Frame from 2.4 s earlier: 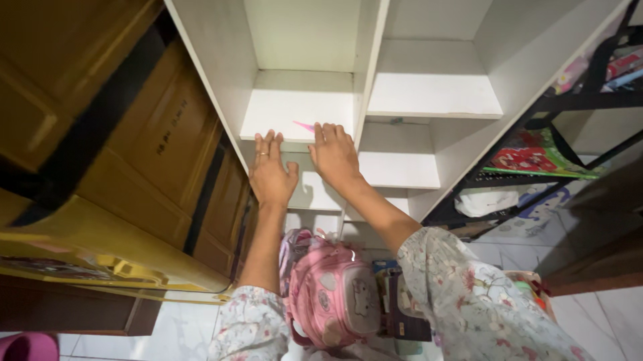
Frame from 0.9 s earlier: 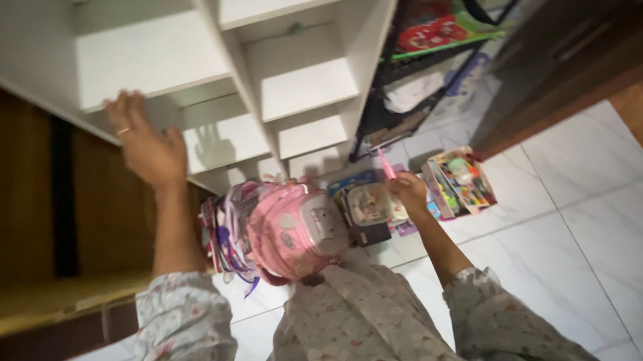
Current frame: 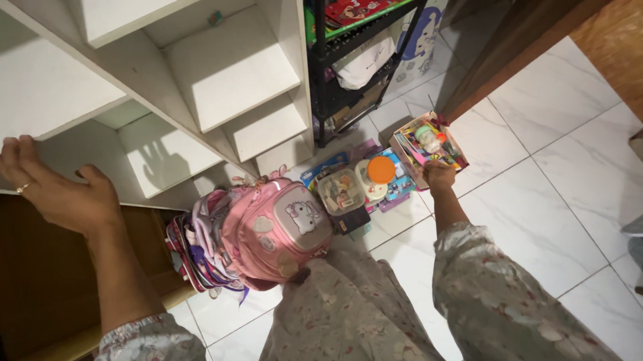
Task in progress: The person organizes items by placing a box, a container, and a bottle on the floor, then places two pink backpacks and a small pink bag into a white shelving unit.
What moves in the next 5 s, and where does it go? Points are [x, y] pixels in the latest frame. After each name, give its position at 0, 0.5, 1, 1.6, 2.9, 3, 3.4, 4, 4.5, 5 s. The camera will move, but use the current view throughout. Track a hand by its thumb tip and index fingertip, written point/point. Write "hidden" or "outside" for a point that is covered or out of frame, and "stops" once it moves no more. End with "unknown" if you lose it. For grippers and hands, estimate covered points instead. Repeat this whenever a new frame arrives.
left hand: [81, 180]/[31, 144] [82, 187]/[27, 144] [75, 186]/[29, 147] [83, 185]/[30, 147] [154, 226]/[111, 215] [166, 233]/[125, 224] [202, 258]/[186, 254] [231, 270]/[225, 262] [264, 268]/[240, 263] [265, 259]/[254, 265]
right hand: [426, 161]/[426, 162] [427, 159]/[433, 156] [441, 141]/[441, 156] [411, 111]/[412, 118] [285, 133]/[280, 126] [277, 136]/[271, 131] [258, 164]/[254, 163] [270, 180]/[267, 180] [289, 205]/[285, 202] [290, 240]/[287, 237]

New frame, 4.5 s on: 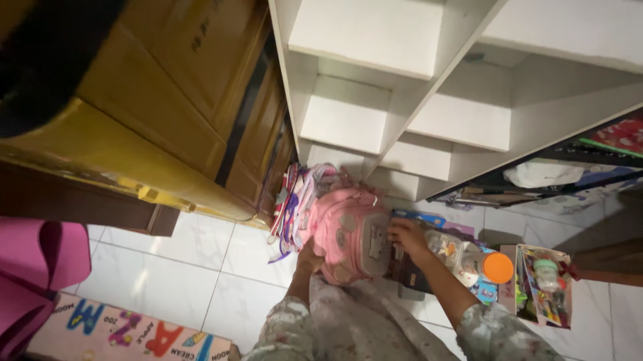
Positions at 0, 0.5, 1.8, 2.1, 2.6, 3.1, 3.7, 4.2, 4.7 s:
pink Hello Kitty backpack: [348, 235] [350, 236] [366, 235] [369, 233] [360, 212] [345, 220] [330, 222] [329, 211] [340, 201]
left hand: [327, 253]/[311, 230] [332, 247]/[317, 241] [367, 224]/[359, 223] [350, 213]/[344, 214] [328, 200]/[342, 191] [285, 219]/[314, 196] [265, 223]/[295, 195] [265, 219]/[280, 203] [303, 181]/[305, 179]
right hand: [396, 228]/[392, 223] [366, 253]/[363, 247] [399, 249]/[404, 215] [415, 242]/[420, 200] [435, 215]/[438, 178] [392, 148]/[376, 143] [367, 179]/[360, 178] [391, 151]/[391, 161] [424, 167]/[424, 187]

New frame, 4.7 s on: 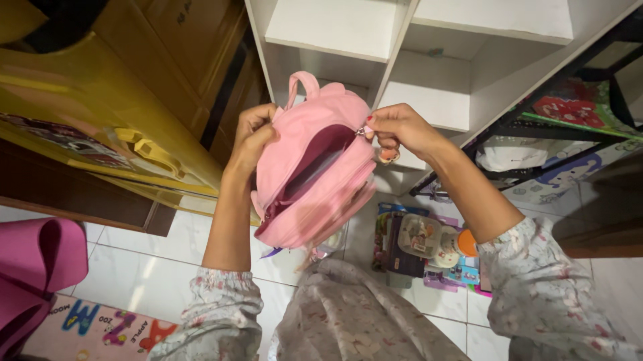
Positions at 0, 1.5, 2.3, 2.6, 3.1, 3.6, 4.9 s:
pink Hello Kitty backpack: [313, 168] [363, 139] [364, 142] [356, 132] [354, 133] [353, 131] [377, 108]
left hand: [275, 134]/[276, 132] [395, 99]/[390, 93] [395, 90]/[391, 93] [396, 82]/[390, 88] [402, 86]/[394, 96] [374, 80]/[375, 79] [274, 110]/[279, 104]
right hand: [370, 121]/[372, 137] [403, 88]/[411, 94] [394, 123]/[399, 80] [387, 126]/[405, 83] [396, 108]/[398, 101] [399, 105]/[406, 97] [473, 76]/[483, 69]

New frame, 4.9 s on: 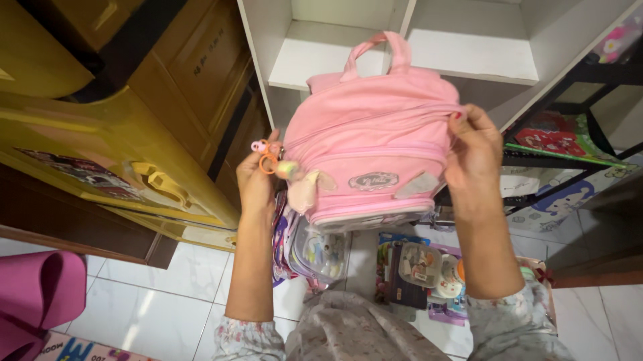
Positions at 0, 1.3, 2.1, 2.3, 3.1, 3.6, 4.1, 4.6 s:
pink Hello Kitty backpack: [370, 145] [382, 146] [368, 145] [366, 142] [321, 134] [283, 102] [271, 61] [281, 42]
left hand: [276, 149]/[280, 144] [290, 203]/[291, 194] [330, 212]/[317, 177] [322, 190]/[317, 178] [277, 172]/[262, 152] [240, 153]/[221, 140] [246, 77]/[236, 79] [251, 19]/[247, 52]
right hand: [454, 117]/[462, 110] [485, 89]/[478, 78] [456, 79]/[452, 69] [452, 75]/[446, 67] [461, 100]/[463, 91] [395, 182]/[350, 172] [371, 113]/[336, 107] [370, 83]/[357, 78]

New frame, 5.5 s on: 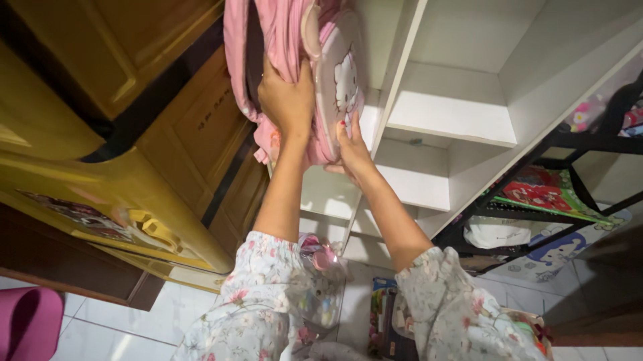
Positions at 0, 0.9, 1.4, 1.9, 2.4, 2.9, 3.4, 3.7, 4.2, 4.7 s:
pink Hello Kitty backpack: [306, 75] [317, 72] [335, 72] [336, 73] [341, 74] [306, 71] [295, 65] [288, 63] [299, 69] [301, 76]
left hand: [307, 59]/[269, 51] [272, 84]/[274, 72] [298, 95]/[244, 69] [259, 93]/[237, 41] [286, 112]/[289, 89] [288, 77]/[284, 62] [240, 82]/[250, 83] [337, 78]/[331, 39] [318, 66]/[315, 13] [329, 71]/[319, 18]
right hand: [340, 123]/[357, 113] [330, 136]/[371, 104] [351, 135]/[385, 110] [356, 135]/[387, 108] [352, 135]/[388, 111] [309, 129]/[346, 95] [299, 120]/[335, 87] [293, 131]/[324, 96] [302, 137]/[337, 108] [293, 146]/[337, 105]

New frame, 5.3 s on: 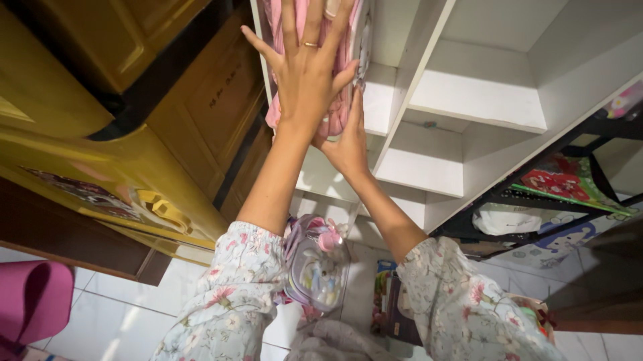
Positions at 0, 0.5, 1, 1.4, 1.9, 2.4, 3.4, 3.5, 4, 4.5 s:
pink Hello Kitty backpack: [320, 60] [318, 69] [306, 120] stops
lilac unicorn backpack: [316, 267] [316, 267] [316, 267] [316, 267] [316, 267] [316, 267] [316, 243] [315, 243] [318, 240] [326, 240]
left hand: [356, 65]/[352, 2] [317, 94]/[324, 59] [280, 162]/[269, 136] [287, 208]/[278, 185] [282, 246]/[275, 225] [286, 280]/[281, 263] [296, 274]/[295, 262] [297, 272]/[296, 260] [306, 268]/[297, 257] [308, 257]/[294, 253]
right hand: [305, 136]/[362, 87] [319, 160]/[363, 113] [365, 184]/[367, 146] [365, 213]/[361, 181] [370, 243]/[362, 216] [362, 270]/[354, 251] [358, 292]/[350, 273] [359, 294]/[353, 274] [355, 293]/[351, 274] [354, 291]/[351, 272]

